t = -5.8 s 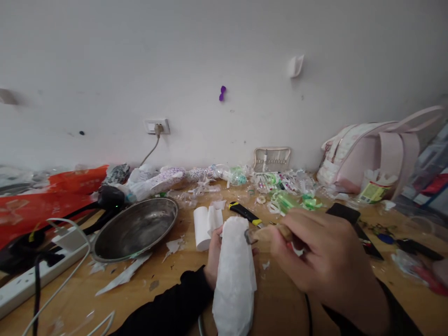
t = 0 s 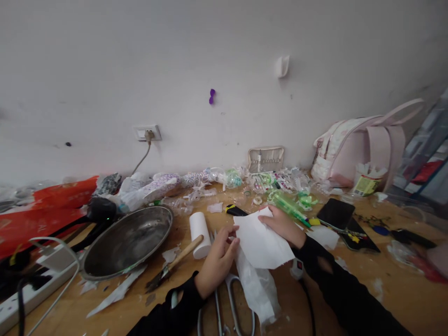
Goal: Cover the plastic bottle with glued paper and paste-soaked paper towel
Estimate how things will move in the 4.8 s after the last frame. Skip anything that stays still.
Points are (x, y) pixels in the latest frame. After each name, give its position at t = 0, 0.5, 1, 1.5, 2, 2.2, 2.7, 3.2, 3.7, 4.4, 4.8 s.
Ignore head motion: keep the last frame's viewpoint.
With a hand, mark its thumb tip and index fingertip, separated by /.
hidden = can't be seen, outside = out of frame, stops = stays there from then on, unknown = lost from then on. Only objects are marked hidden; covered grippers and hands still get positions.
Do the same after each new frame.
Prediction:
paper-covered plastic bottle: (258, 283) (258, 283) (256, 278) (253, 278) (251, 281) (253, 279) (249, 281) (253, 279) (253, 281) (251, 283) (247, 284)
white paper towel sheet: (262, 241) (259, 244) (256, 248) (244, 252) (244, 257) (248, 256) (246, 260) (248, 264) (248, 270) (247, 271) (243, 267)
left hand: (237, 239)/(240, 229) (242, 249)/(236, 231) (243, 249)/(235, 230) (236, 239)/(239, 232) (230, 229)/(244, 227) (229, 230)/(248, 229) (228, 232)/(248, 235) (233, 239)/(242, 232) (233, 254)/(246, 229) (233, 251)/(249, 242) (229, 236)/(247, 240)
right hand: (261, 218)/(258, 212) (265, 221)/(258, 209) (256, 225)/(256, 233) (238, 236)/(235, 224) (234, 244)/(229, 220) (250, 222)/(248, 207) (244, 227)/(246, 213) (250, 217)/(246, 227) (248, 221)/(250, 236) (243, 224)/(243, 224) (251, 223)/(247, 220)

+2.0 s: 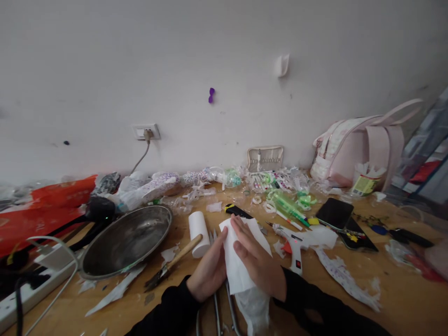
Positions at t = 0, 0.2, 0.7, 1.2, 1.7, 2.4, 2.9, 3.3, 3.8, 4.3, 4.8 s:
paper-covered plastic bottle: (249, 280) (251, 278) (248, 280) (251, 278) (251, 280) (250, 282) (245, 283) (245, 281) (244, 278) (242, 283) (247, 294)
white paper towel sheet: (242, 256) (246, 255) (244, 259) (247, 263) (247, 269) (246, 270) (242, 266) (240, 261) (238, 258) (240, 267) (246, 285)
left hand: (229, 228)/(242, 226) (228, 229)/(247, 229) (227, 231)/(247, 235) (232, 238)/(241, 231) (232, 253)/(244, 229) (232, 251)/(248, 241) (228, 235)/(246, 239) (226, 231)/(246, 234) (223, 229)/(244, 228) (231, 232)/(251, 237) (230, 237)/(258, 251)
right hand: (232, 244)/(228, 220) (249, 221)/(247, 206) (243, 227)/(245, 213) (248, 216)/(245, 226) (246, 220)/(249, 235) (241, 223)/(242, 223) (250, 222)/(245, 220) (248, 221)/(242, 211) (245, 228)/(236, 212) (244, 222)/(239, 211) (239, 231)/(229, 223)

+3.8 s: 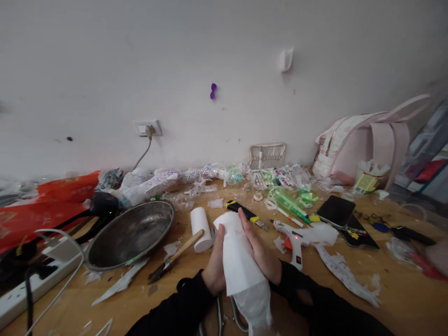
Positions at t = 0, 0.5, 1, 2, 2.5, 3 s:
paper-covered plastic bottle: (245, 273) (243, 278) (248, 288) (249, 293) stops
white paper towel sheet: (239, 253) (241, 262) (247, 279) (248, 285) stops
left hand: (225, 225)/(246, 224) (232, 228)/(253, 234) (231, 233)/(259, 247) (239, 230)/(264, 241) (238, 227)/(260, 240) (238, 231)/(260, 245)
right hand: (247, 224)/(238, 209) (246, 218)/(240, 208) (240, 227)/(230, 219) (237, 231)/(232, 244) (239, 228)/(233, 240) (245, 224)/(232, 237)

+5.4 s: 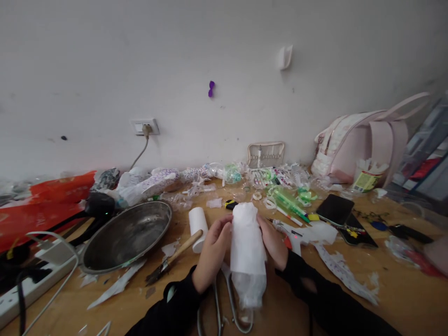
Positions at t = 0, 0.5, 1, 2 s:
paper-covered plastic bottle: (249, 257) (247, 279) (243, 276) (243, 275)
wooden-handled brush: (175, 256) (175, 256) (183, 234) (295, 194)
white paper towel sheet: (248, 240) (239, 269) (235, 255) (239, 258)
left hand: (233, 223)/(234, 219) (238, 231)/(245, 228) (232, 226)/(239, 221) (236, 235)/(242, 233)
right hand: (255, 212)/(247, 215) (210, 223)/(212, 215) (195, 231)/(194, 228) (307, 184)/(309, 189)

